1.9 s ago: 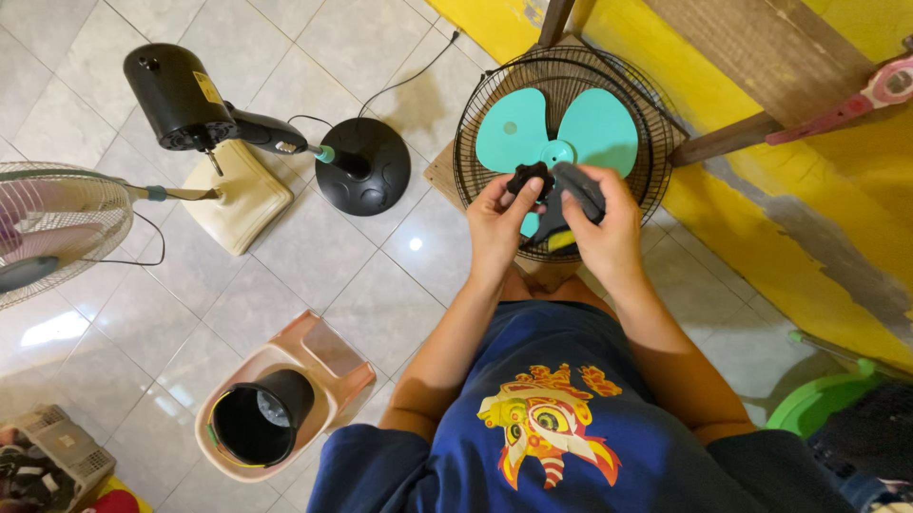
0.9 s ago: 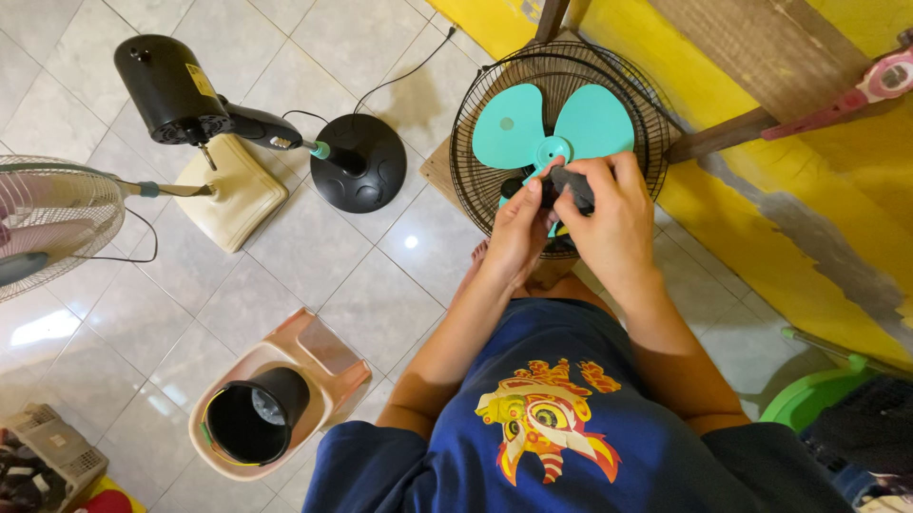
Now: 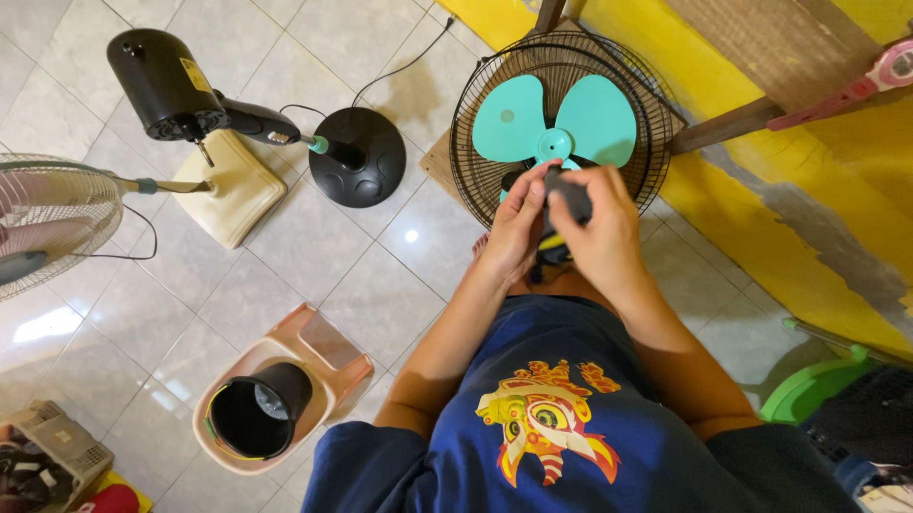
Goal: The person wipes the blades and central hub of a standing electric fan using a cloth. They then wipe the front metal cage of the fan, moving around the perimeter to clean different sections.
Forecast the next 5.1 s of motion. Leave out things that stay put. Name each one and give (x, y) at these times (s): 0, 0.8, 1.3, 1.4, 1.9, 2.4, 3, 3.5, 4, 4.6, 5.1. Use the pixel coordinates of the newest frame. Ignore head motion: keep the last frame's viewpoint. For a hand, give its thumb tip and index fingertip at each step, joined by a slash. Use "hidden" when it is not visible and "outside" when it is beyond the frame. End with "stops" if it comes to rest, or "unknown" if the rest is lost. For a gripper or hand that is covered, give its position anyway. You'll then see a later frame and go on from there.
gray and yellow cloth: (565, 211) (582, 213) (580, 219) (581, 220) (607, 244) (614, 237) (585, 216) (594, 225) (604, 239) (577, 248) (559, 263)
black star-shaped lock nut: (551, 182) (494, 173) (517, 180) (516, 179) (524, 172) (528, 161) (523, 167) (508, 144) hidden hidden hidden
round black blade cap: (512, 177) (512, 177) (512, 177) (512, 177) (512, 177) (512, 177) hidden hidden hidden (486, 205) (441, 193)
teal three-blade fan propeller: (556, 144) (556, 144) (556, 144) (556, 144) (556, 144) (556, 144) (559, 134) (572, 140) (582, 148) (520, 164) (438, 139)
left hand: (536, 181)/(552, 163) (496, 178)/(484, 167) (518, 188)/(512, 168) (518, 188)/(508, 163) (481, 197)/(464, 188) (529, 167)/(508, 147) (523, 171)/(515, 151) (513, 135)/(508, 125) (526, 145)/(506, 129) (500, 207)/(497, 196) (454, 200)/(436, 170)
right hand: (554, 200)/(569, 181) (571, 195)/(576, 178) (568, 179)/(578, 184) (572, 180)/(581, 182) (613, 199)/(645, 209) (620, 207)/(647, 208) (576, 179)/(585, 176) (595, 191)/(600, 184) (605, 210)/(609, 204) (570, 217)/(570, 206) (568, 225)/(590, 248)

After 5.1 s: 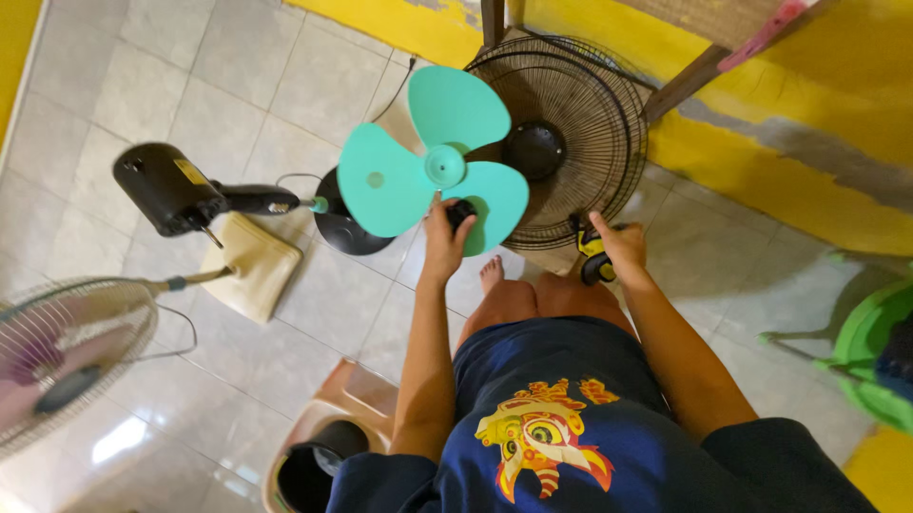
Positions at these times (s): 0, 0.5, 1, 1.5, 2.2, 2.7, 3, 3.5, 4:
gray and yellow cloth: (593, 252) (578, 252) (598, 253) (589, 261) (600, 266) (577, 251) (596, 234) (475, 276) (463, 304)
round black blade cap: (461, 215) (441, 228) (390, 224) (476, 206) (522, 191) (538, 182) stops
teal three-blade fan propeller: (444, 167) (429, 179) (367, 182) (466, 166) (525, 147) (541, 147) stops
black wire fan cage with solid center disc: (535, 150) (548, 150) (552, 138) (525, 133) (541, 139) (505, 124) (441, 140) (472, 145) (467, 147)
left hand: (473, 219)/(449, 196) (452, 233)/(435, 215) (400, 228)/(387, 217) (486, 210)/(474, 195) (537, 202)/(515, 166) (454, 225)/(457, 205) (414, 249)/(406, 231) (434, 285)/(431, 259) (408, 306)/(424, 267)
right hand: (593, 213)/(621, 229) (591, 216)/(601, 213) (615, 226)/(621, 216) (603, 232)/(606, 218) (613, 237)/(617, 222) (586, 221)/(592, 203) (595, 210)/(610, 191) (470, 288)/(464, 256) (483, 322)/(461, 306)

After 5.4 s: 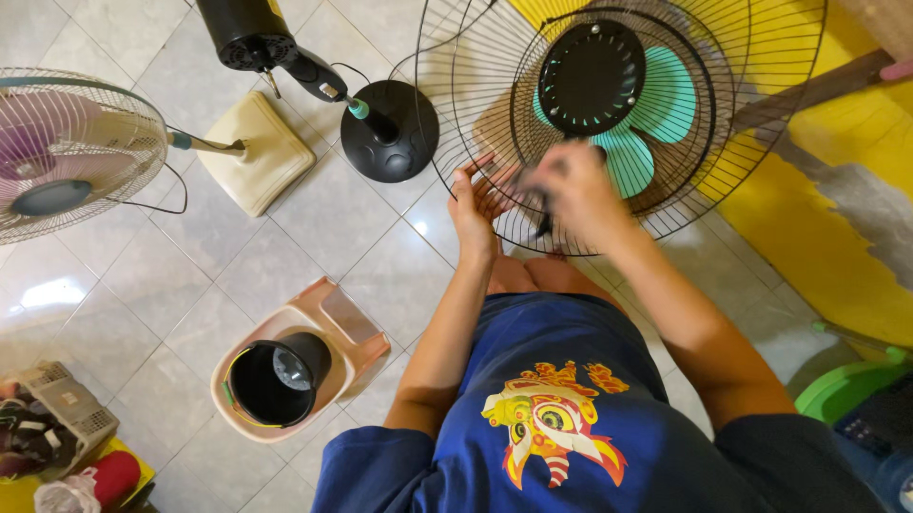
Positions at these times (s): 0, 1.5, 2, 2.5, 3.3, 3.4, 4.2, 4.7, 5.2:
gray and yellow cloth: (542, 197) (566, 188) (552, 189) (594, 182) (561, 193) (580, 188) (570, 194) (579, 193) (568, 183)
black wire fan cage with solid center disc: (592, 77) (587, 84) (583, 79) (583, 84) (575, 90) (570, 87) (590, 102) stops
left hand: (454, 172)/(486, 160) (471, 186)/(499, 163) (470, 184)/(498, 159) (473, 186)/(498, 163) (467, 185)/(494, 163) (468, 186)/(495, 164) (479, 186)/(507, 170) stops
right hand: (555, 198)/(525, 185) (563, 187)/(593, 161) (558, 237)/(550, 212) (619, 187)/(625, 163) (585, 212)/(596, 202) (602, 202)/(625, 191) (566, 208)/(592, 179) (597, 175)/(609, 152) (580, 215)/(571, 179)

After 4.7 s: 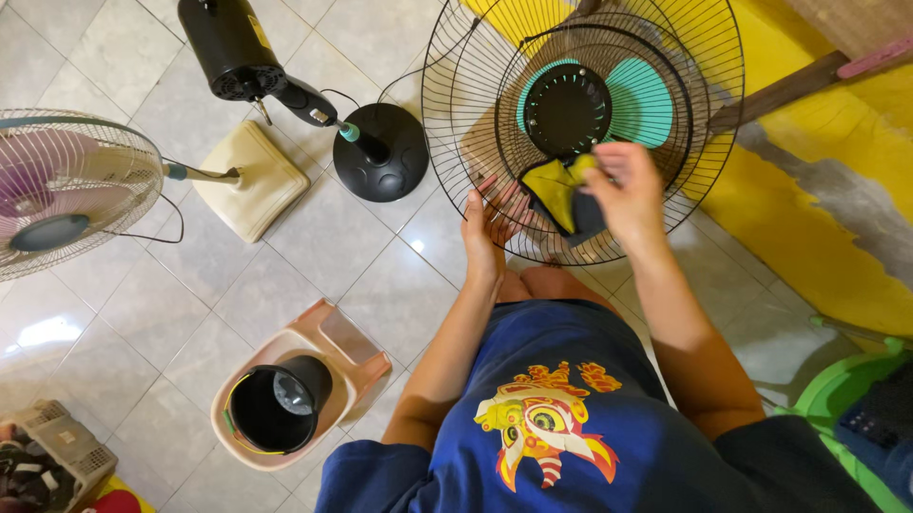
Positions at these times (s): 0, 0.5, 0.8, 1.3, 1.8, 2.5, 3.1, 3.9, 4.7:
gray and yellow cloth: (565, 197) (554, 187) (530, 212) (506, 229) (506, 228) (516, 223) (549, 238) (492, 234) (524, 163)
black wire fan cage with solid center disc: (566, 110) (570, 113) (575, 112) (571, 95) (577, 91) (606, 80) (574, 89) (552, 93) (551, 108)
left hand: (469, 193)/(494, 179) (475, 193)/(497, 180) (460, 195)/(496, 178) (442, 187)/(482, 167) (437, 176)/(479, 158) (481, 189)/(496, 164) (447, 162)/(477, 153) (440, 199)/(480, 177) (439, 195)/(480, 183)
right hand: (581, 178)/(591, 156) (567, 218)/(556, 184) (550, 244)/(523, 220) (533, 242)/(507, 234) (533, 233)/(508, 229) (531, 246)/(517, 225) (562, 260)/(548, 241) (514, 251)/(485, 238) (550, 182)/(523, 168)

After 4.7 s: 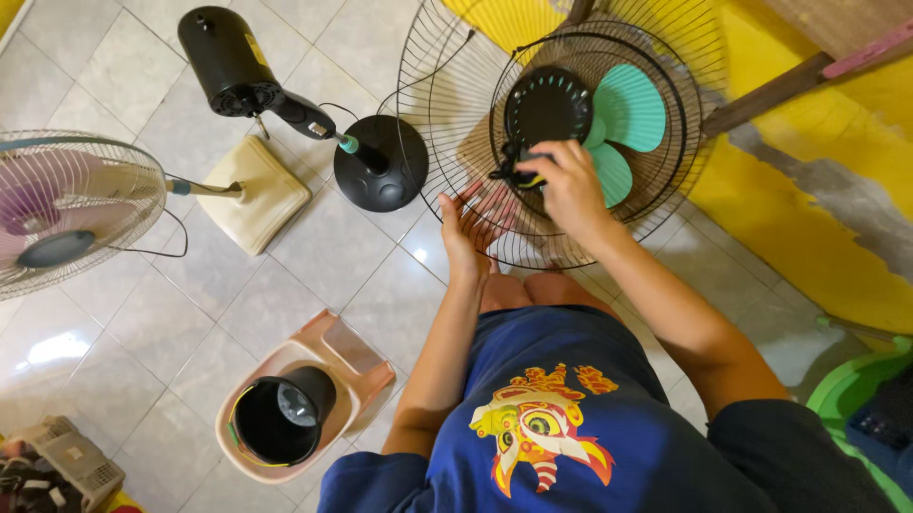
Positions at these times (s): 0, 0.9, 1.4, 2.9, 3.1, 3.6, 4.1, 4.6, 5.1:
gray and yellow cloth: (522, 167) (517, 230) (511, 218) (522, 240) (519, 247) (510, 237) (510, 244) (508, 245) (500, 228)
black wire fan cage with solid center disc: (548, 111) (537, 161) (536, 166) (540, 173) (540, 169) (549, 178) stops
left hand: (439, 199)/(479, 187) (474, 183)/(479, 190) (488, 209)/(487, 203) (464, 196)/(480, 202) (467, 191)/(471, 200) (487, 217)/(474, 205) (476, 206)/(467, 196) (471, 193)/(463, 186) (473, 215)/(480, 212)
right hand: (549, 184)/(521, 172) (517, 248)/(521, 233) (517, 223)/(512, 208) (529, 250)/(521, 231) (522, 271)/(519, 247) (519, 247)/(507, 227) (514, 260)/(506, 242) (514, 258)/(506, 239) (503, 242)/(495, 223)

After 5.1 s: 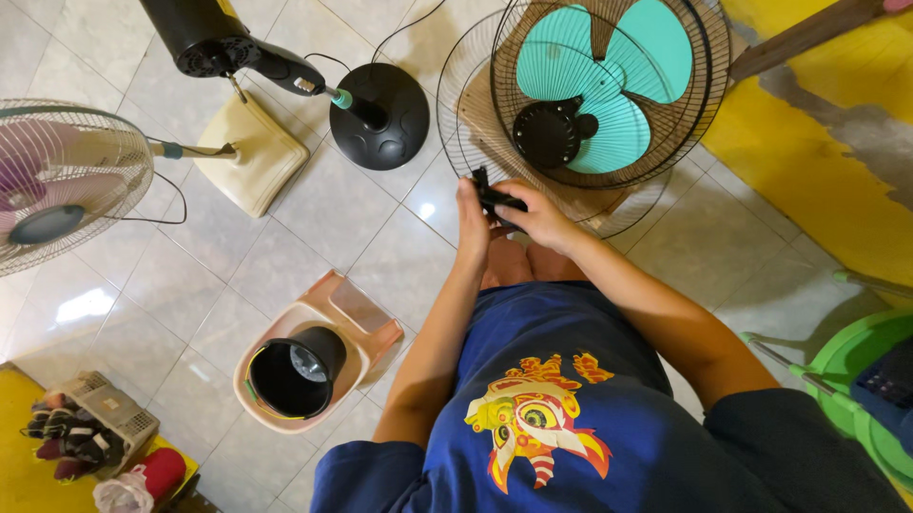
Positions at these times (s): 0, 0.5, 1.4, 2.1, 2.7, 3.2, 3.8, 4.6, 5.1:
gray and yellow cloth: (496, 200) (504, 193) (512, 196) (518, 163) (525, 168) (546, 158) (524, 183) (528, 175) (544, 157)
black wire fan cage with solid center disc: (546, 135) (549, 131) (550, 128) (552, 130) (555, 131) (563, 130) (569, 127) (565, 140) (562, 136)
left hand: (467, 187)/(476, 181) (484, 181)/(466, 167) (479, 174)/(476, 166) (490, 191)/(464, 165) (494, 192)/(465, 168) (495, 185)/(471, 161) (483, 175)/(482, 166) (505, 194)/(489, 178) (501, 190)/(484, 176)
right hand: (500, 214)/(491, 194) (515, 205)/(504, 186) (508, 217)/(510, 186) (528, 181)/(520, 163) (533, 191)/(525, 169) (548, 180)/(543, 157) (515, 201)/(524, 170) (534, 197)/(528, 175) (544, 178)/(543, 155)

